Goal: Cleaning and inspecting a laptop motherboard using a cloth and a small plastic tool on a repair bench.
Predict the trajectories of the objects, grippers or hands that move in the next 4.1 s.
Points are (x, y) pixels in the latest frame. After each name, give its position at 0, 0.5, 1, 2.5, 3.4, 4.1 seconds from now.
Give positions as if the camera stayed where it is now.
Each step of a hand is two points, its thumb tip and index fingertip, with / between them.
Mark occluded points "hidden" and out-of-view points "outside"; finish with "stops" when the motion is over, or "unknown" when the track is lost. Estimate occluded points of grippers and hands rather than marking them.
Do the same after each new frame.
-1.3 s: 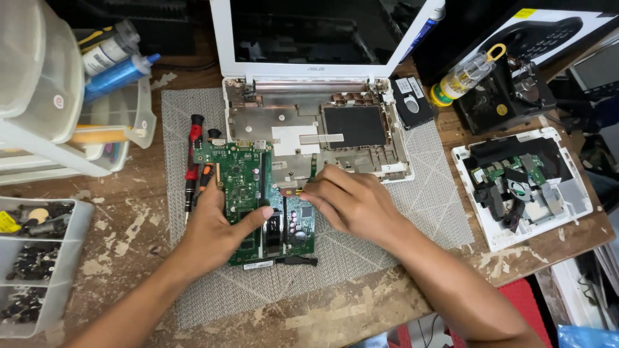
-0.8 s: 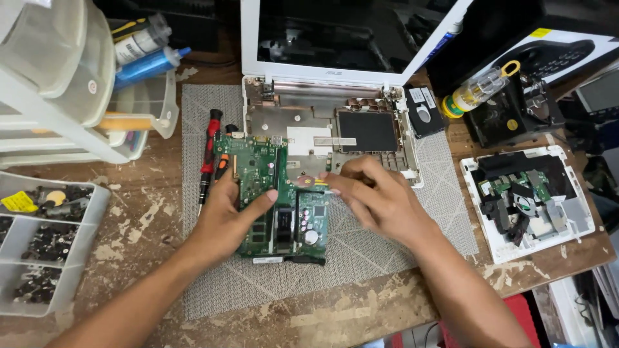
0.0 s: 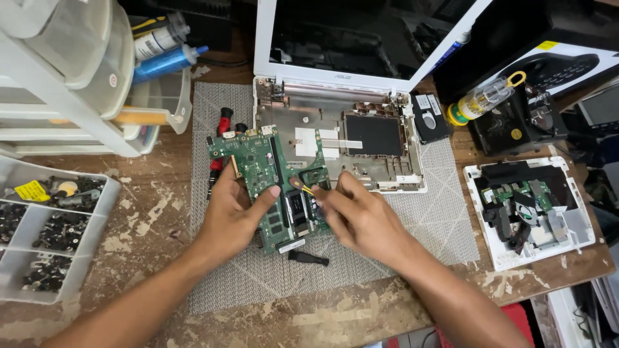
green laptop motherboard: (271, 189) (285, 197) (262, 174) (263, 185) (267, 187) (261, 181)
small yellow-handled brush: (307, 189) (316, 177) (347, 181) (330, 186) (327, 192) (337, 180)
left hand: (272, 190)/(265, 166) (267, 201)/(264, 174) (264, 176)/(267, 158) (276, 220)/(231, 173) (277, 217)/(231, 172) (276, 211)/(227, 169)
right hand: (331, 205)/(320, 206) (336, 195)/(325, 194) (349, 185)/(344, 183) (347, 186)/(336, 190) (336, 191)/(332, 191) (349, 182)/(345, 183)

